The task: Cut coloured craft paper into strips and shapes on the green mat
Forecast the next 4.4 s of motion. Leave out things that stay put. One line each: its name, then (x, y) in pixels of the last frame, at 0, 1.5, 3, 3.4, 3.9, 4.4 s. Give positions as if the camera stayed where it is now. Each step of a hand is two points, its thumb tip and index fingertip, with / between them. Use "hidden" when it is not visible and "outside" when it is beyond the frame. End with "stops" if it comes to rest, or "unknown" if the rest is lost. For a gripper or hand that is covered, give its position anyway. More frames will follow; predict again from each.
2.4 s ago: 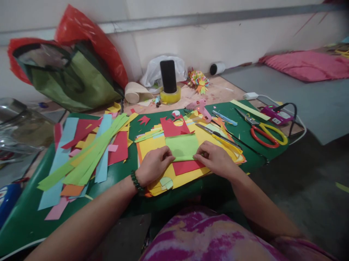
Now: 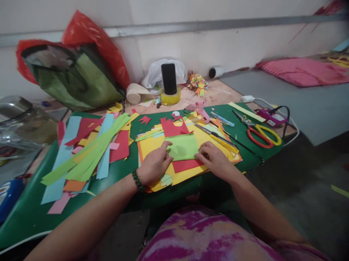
yellow and black utility knife: (220, 141) (220, 141) (225, 138) (228, 161) (230, 163) (234, 166)
left hand: (170, 157)/(172, 146) (177, 167)/(183, 160) (193, 159)/(196, 158) (193, 160)/(199, 160) (201, 182)/(205, 158) (203, 192)/(203, 158)
right hand: (196, 153)/(200, 159) (195, 165)/(188, 163) (236, 143)/(235, 141) (243, 169)/(234, 159) (241, 168)/(233, 161) (244, 170)/(234, 163)

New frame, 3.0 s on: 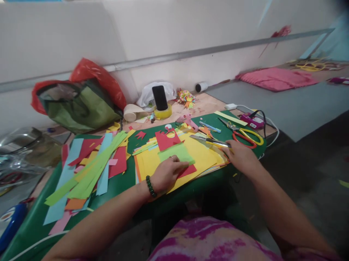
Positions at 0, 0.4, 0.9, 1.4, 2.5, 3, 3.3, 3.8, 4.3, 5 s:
light green paper sheet: (177, 154) (178, 155) (178, 156) (178, 156) (180, 162) (178, 162) (177, 163) (176, 164) (175, 162) (179, 163)
yellow and black utility knife: (215, 144) (217, 165) (219, 166) (223, 169) (216, 177) (212, 178) (204, 179) (201, 181) (198, 181) (200, 147)
left hand: (186, 166)/(190, 165) (186, 168)/(192, 167) (194, 188)/(197, 164) (196, 196)/(196, 165) (190, 193)/(192, 161) (179, 204)/(182, 168) unknown
right hand: (224, 148)/(224, 146) (231, 170)/(224, 163) (229, 170)/(223, 165) (231, 172)/(224, 166) (222, 178)/(217, 172) (219, 180)/(213, 173) (213, 181)/(207, 175) (210, 183)/(204, 177) (208, 183)/(202, 177) (207, 149)/(207, 144)

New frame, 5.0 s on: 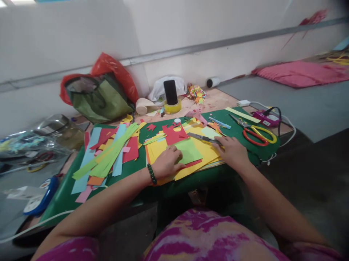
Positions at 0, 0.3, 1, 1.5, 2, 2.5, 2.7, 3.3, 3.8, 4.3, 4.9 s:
light green paper sheet: (187, 152) (186, 147) (174, 148) stops
narrow green paper strip: hidden hidden (185, 156) (227, 149) (179, 152) (181, 155) (182, 155) (182, 155) (183, 153) (181, 151) (177, 150)
left hand: (184, 165)/(180, 160) (184, 160)/(182, 162) (186, 156)/(181, 143) (183, 154)/(183, 154) (183, 150)/(183, 158) (187, 159)/(183, 163) (187, 157)/(184, 163) (187, 157)/(184, 166) (187, 156)/(182, 164) (184, 154)/(179, 157) (179, 147)/(174, 149)
right hand: (215, 143)/(215, 139) (203, 150)/(202, 145) (193, 146)/(191, 149) (219, 154)/(217, 157) (183, 156)/(182, 158) (180, 152)/(186, 152) (181, 152)/(184, 146) (180, 153)/(184, 147) (183, 149)/(187, 144) (181, 148)/(183, 146) (178, 156)/(184, 154)

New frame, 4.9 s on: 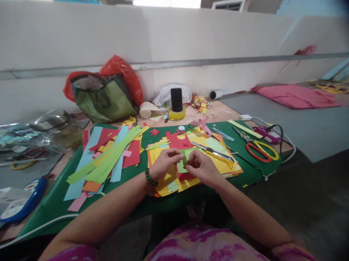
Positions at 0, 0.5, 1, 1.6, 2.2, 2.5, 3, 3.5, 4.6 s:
yellow and black utility knife: (215, 154) (216, 152) (219, 162) (215, 165) (213, 170) (222, 153) (219, 151) stops
narrow green paper strip: (184, 159) (181, 152) (178, 148) (182, 155) (173, 147) (153, 133) (149, 135) (149, 135) (152, 139)
left hand: (188, 156)/(181, 158) (184, 151)/(177, 153) (179, 146)/(172, 149) (185, 152)/(179, 155) (176, 143)/(169, 146) (159, 132)/(152, 135) (154, 138)/(150, 139) (152, 135)/(151, 132) (147, 143)/(148, 145)
right hand: (184, 166)/(190, 164) (219, 156)/(221, 155) (224, 167)/(226, 165) (217, 167)/(217, 163) (219, 172)/(220, 170) (226, 156)/(228, 155) (220, 154)/(221, 154) stops

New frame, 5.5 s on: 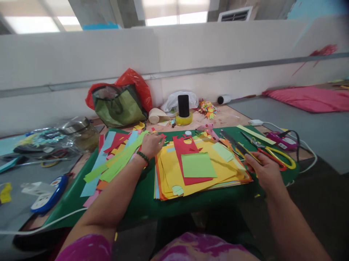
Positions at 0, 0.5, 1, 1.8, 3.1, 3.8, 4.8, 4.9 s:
left hand: (164, 139)/(162, 141) (197, 191)/(197, 175) (196, 189)/(189, 175) (187, 158)/(186, 158) (190, 174)/(186, 177) (189, 176)/(186, 177) (197, 185)/(187, 177) (197, 186)/(188, 178)
right hand: (243, 154)/(244, 156) (243, 156)/(244, 158) (229, 159)/(225, 156) (206, 177)/(203, 169) (209, 171)/(206, 173) stops

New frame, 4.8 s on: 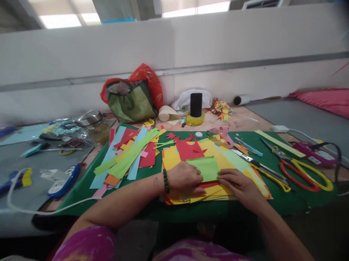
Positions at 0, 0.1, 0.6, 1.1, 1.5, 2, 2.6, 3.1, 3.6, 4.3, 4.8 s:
light green paper sheet: (203, 169) (204, 169) (203, 170) (203, 169) (203, 168) (206, 167) (205, 167) (205, 168) (210, 166) (234, 156) (229, 157)
left hand: (205, 193)/(194, 182) (205, 194)/(195, 183) (203, 193)/(195, 184) (201, 192)/(194, 183) (197, 183)/(194, 184) (202, 192)/(195, 179) (202, 194)/(197, 180) (204, 183)/(195, 171) (205, 173)/(202, 153) (202, 198)/(204, 168) (195, 186)/(199, 167)
right hand: (220, 180)/(217, 181) (221, 181)/(217, 181) (221, 181)/(217, 181) (220, 180)/(216, 181) (220, 178)/(216, 179) (236, 186)/(234, 178) (227, 189)/(225, 180) (216, 182)/(211, 173) (230, 175)/(221, 172) (246, 171)/(241, 167) (235, 177)/(225, 167)

